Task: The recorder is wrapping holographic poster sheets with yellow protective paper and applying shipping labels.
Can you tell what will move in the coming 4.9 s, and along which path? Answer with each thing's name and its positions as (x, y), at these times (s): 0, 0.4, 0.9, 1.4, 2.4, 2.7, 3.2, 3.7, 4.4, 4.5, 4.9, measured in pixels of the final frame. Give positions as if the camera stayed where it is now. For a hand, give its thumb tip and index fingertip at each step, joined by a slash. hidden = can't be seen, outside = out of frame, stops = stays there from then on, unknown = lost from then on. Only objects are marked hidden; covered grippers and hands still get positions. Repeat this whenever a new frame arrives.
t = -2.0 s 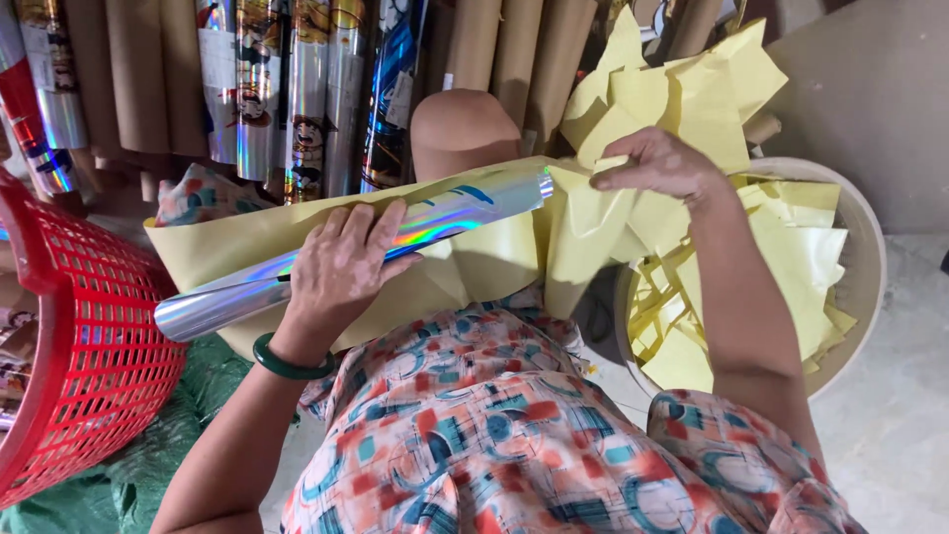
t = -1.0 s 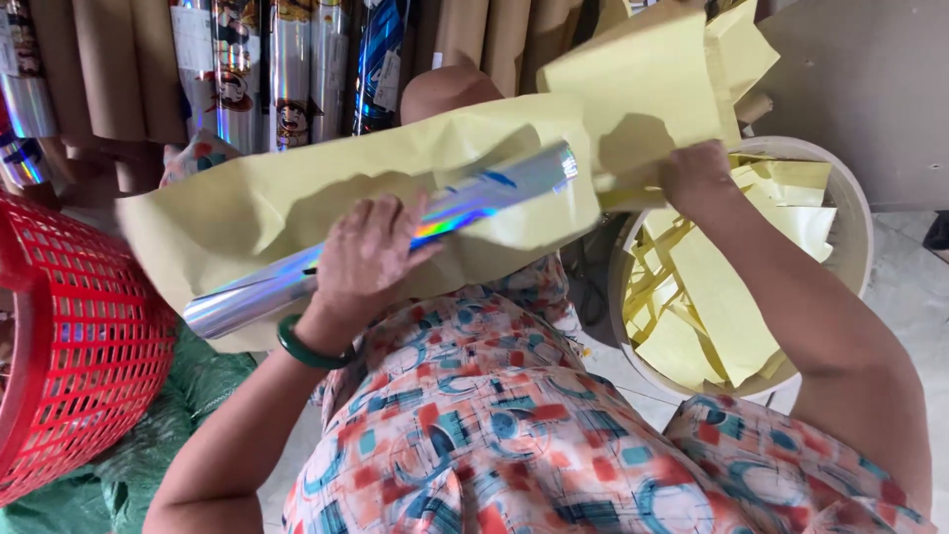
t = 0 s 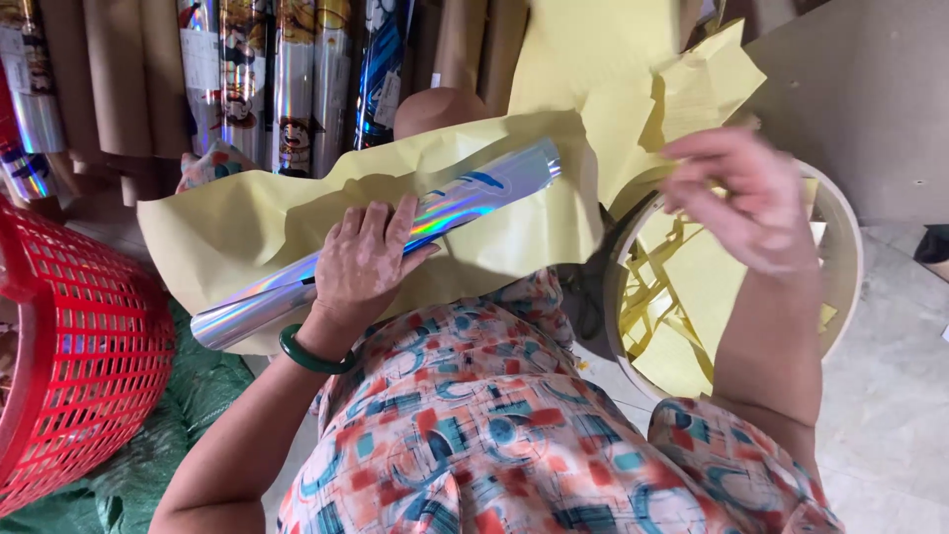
silver holographic poster roll with blue graphics: (383, 242) (385, 243) (391, 246) (387, 241) (395, 237) (395, 232) (385, 224) (412, 219) stops
long yellow wrapping sheet: (371, 215) (361, 211) (359, 212) (368, 219) (389, 188) (375, 185) (380, 171) (384, 163) (394, 151) (398, 158) (387, 147)
left hand: (429, 251)/(408, 192) (436, 256)/(416, 195) (442, 261)/(429, 199) (440, 258)/(427, 195) (450, 249)/(437, 189) (457, 259)/(438, 182) (430, 244)/(436, 175) (370, 238)/(375, 188) (93, 182)/(85, 171) (135, 159)/(138, 162) (159, 129)/(128, 103)
right hand: (675, 197)/(678, 155) (528, 208)/(533, 179) (520, 248)/(465, 235) (591, 200)/(590, 186) (603, 152)/(607, 109) (603, 153)/(601, 93) (481, 230)/(488, 205) (494, 220)/(479, 219) (492, 217)/(486, 220) stops

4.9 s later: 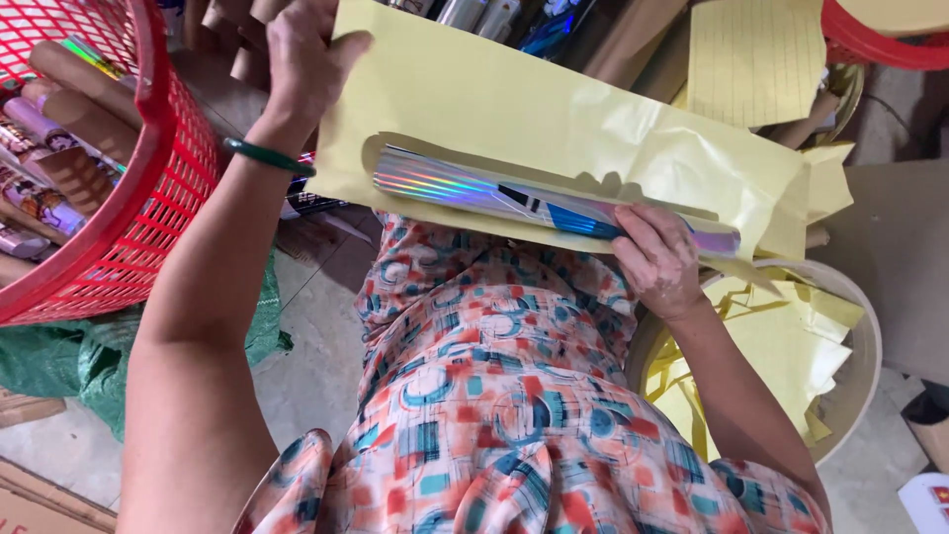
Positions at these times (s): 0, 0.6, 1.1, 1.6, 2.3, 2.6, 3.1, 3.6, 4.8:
long yellow wrapping sheet: (564, 141) (555, 154) (558, 164) (546, 176) (543, 141) (551, 6) outside outside outside
left hand: (368, 43)/(353, 10) (482, 222)/(503, 162) (491, 198)/(529, 162) (481, 206)/(496, 154) (536, 195)/(559, 170) (585, 104)/(584, 55) outside outside outside
right hand: (620, 241)/(622, 242) (630, 229)/(645, 227) (626, 199)/(639, 179) (634, 244)/(664, 192) (603, 202)/(631, 136) (606, 153)/(640, 115) (598, 68)/outside (633, 149)/(620, 65) (685, 117)/(693, 116)

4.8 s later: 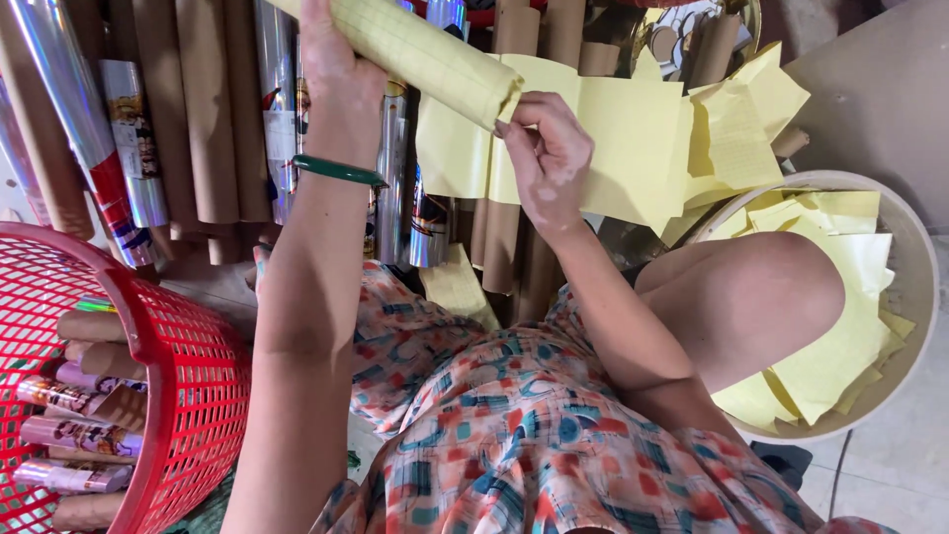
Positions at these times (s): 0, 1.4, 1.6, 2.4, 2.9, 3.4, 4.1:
long yellow wrapping sheet: (378, 30) (410, 72) (422, 74) (407, 60) (402, 44) outside outside
creased yellow paper offcut: (571, 141) (576, 129) (629, 162) stops
brown cardboard tube with white label: (504, 185) (504, 185) (504, 185) (532, 129) (485, 125) (441, 218) (460, 209)
left hand: outside (421, 22)/(408, 21) (430, 26)/(420, 27) (423, 23)/(414, 25) outside outside (534, 125)/(505, 25)
right hand: (503, 126)/(505, 123) (630, 83)/(622, 71) (547, 114)/(547, 83) (544, 58)/(582, 29) (473, 168)/(495, 87) (450, 224)/(448, 170) (460, 213)/(470, 159)

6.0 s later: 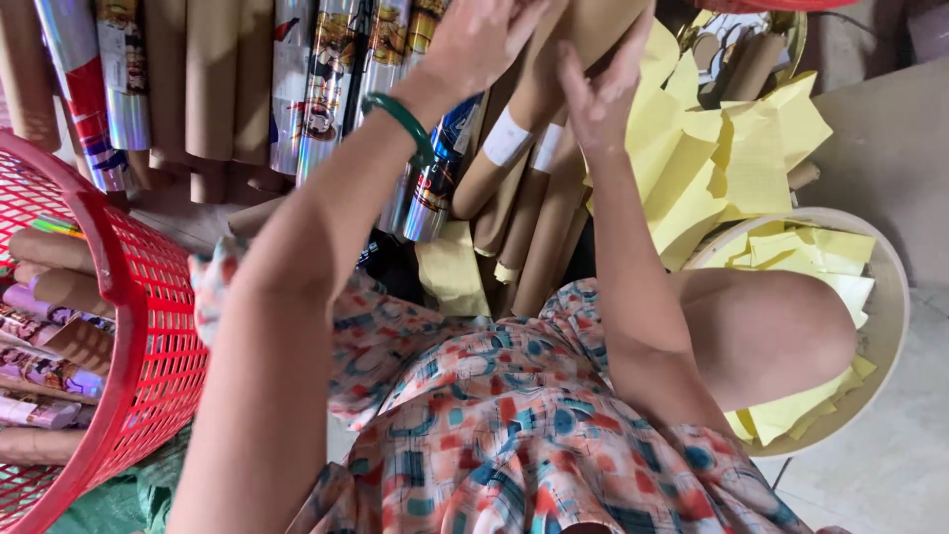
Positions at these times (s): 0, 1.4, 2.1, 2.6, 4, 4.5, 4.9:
brown cardboard tube with white label: (537, 92) (529, 117) (543, 141) (557, 133) stops
blue and black holographic poster roll: (445, 148) (576, 118) (648, 158) (677, 174) (550, 160) (469, 141) (484, 149)
long brown cardboard tube: hidden hidden (586, 178) (594, 169) (509, 161) (440, 144) (518, 157)
silver holographic poster roll with gold cartoon print: (383, 82) (383, 82) (383, 82) (383, 82) (383, 82) (383, 82) (379, 148)
right hand: (561, 51)/outside (585, 101)/(584, 87) (642, 151)/(660, 112) (670, 160)/(691, 125) (562, 139)/(574, 120) (490, 127)/(521, 97) (514, 142)/(532, 115)

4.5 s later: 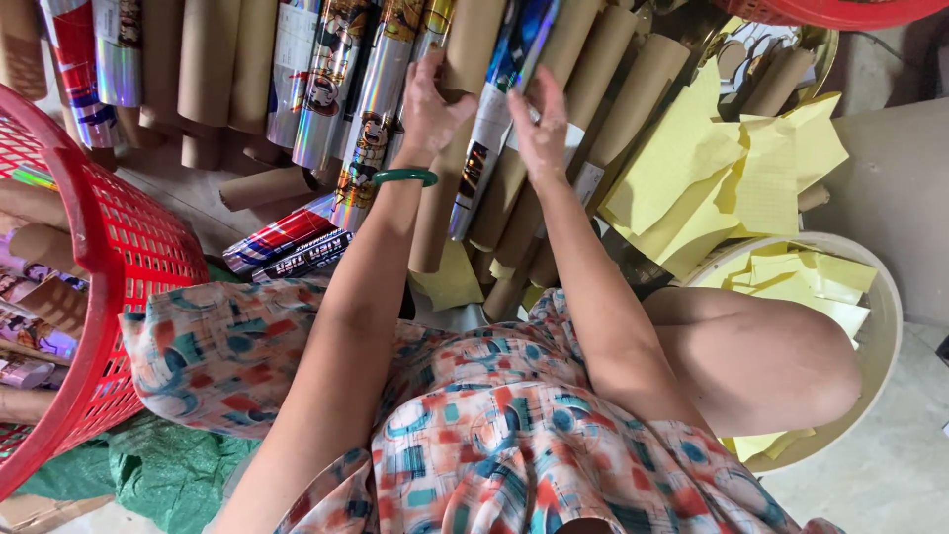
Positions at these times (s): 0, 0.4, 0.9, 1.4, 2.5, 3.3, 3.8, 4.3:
blue and black holographic poster roll: (501, 96) (521, 105) (521, 105) hidden hidden hidden hidden hidden
long brown cardboard tube: (455, 104) (536, 128) (566, 133) (561, 135) (551, 148) stops
silver holographic poster roll with gold cartoon print: (378, 104) (401, 91) (476, 98) (517, 116) (509, 115) (513, 119) (510, 115) (533, 119)
white barcode shipping label: hidden hidden hidden (518, 161) (509, 147) (511, 142) (562, 119) (549, 58)
left hand: (472, 95)/(441, 49) (426, 87)/(397, 47) (483, 82)/(465, 59) (506, 102)/(512, 71) (490, 85)/(499, 56) (500, 79)/(514, 55) (524, 90)/(485, 44) (557, 65)/(543, 41)
right hand: (508, 94)/(544, 65) (532, 112)/(553, 86) (562, 117)/(590, 89) (560, 111)/(585, 82) (525, 132)/(534, 120) (519, 129)/(527, 109) (584, 100)/(588, 115) (632, 72)/(605, 73)

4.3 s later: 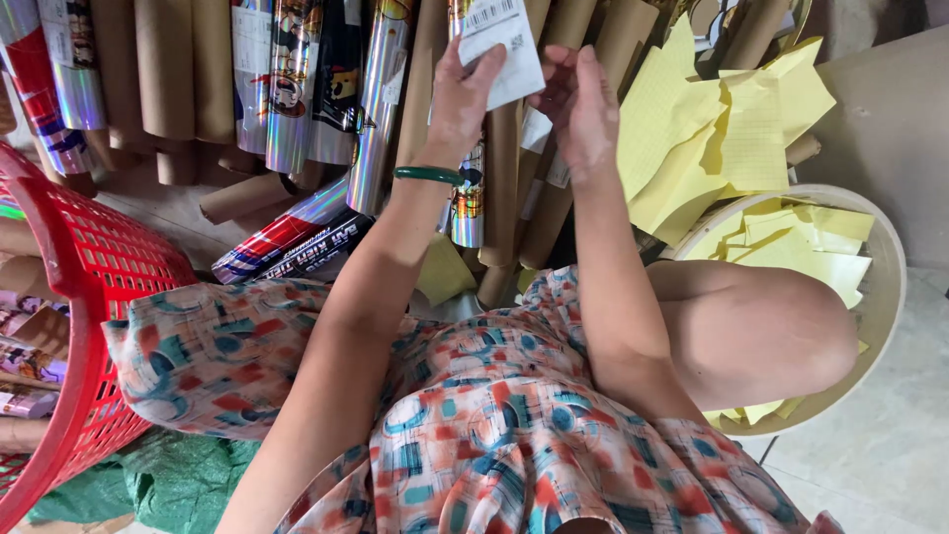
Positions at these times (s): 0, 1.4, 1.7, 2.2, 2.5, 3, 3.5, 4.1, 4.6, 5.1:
long brown cardboard tube: (504, 133) (504, 133) (504, 133) (504, 133) (504, 133) (504, 133) (504, 133) (530, 129) (529, 111) (527, 116)
white barcode shipping label: (500, 50) (545, 84) (539, 91) (492, 49) (474, 27) (529, 94) (527, 100) (519, 89) (521, 90) (525, 100)
left hand: (508, 56)/(493, 34) (541, 82)/(541, 74) (534, 82)/(531, 79) (441, 30)/(438, 22) (471, 39)/(475, 39) (483, 98)/(485, 72) (517, 153)/(488, 76) (535, 150)/(494, 89) (519, 147)/(493, 89) (480, 114)/(434, 69)
right hand: (580, 53)/(555, 57) (554, 77)/(555, 80) (547, 80)/(549, 85) (608, 94)/(617, 94) (595, 77)/(599, 66) (540, 92)/(546, 85) (539, 96)/(548, 91) (514, 93)/(542, 65) (498, 103)/(524, 85) (518, 127)/(549, 80)

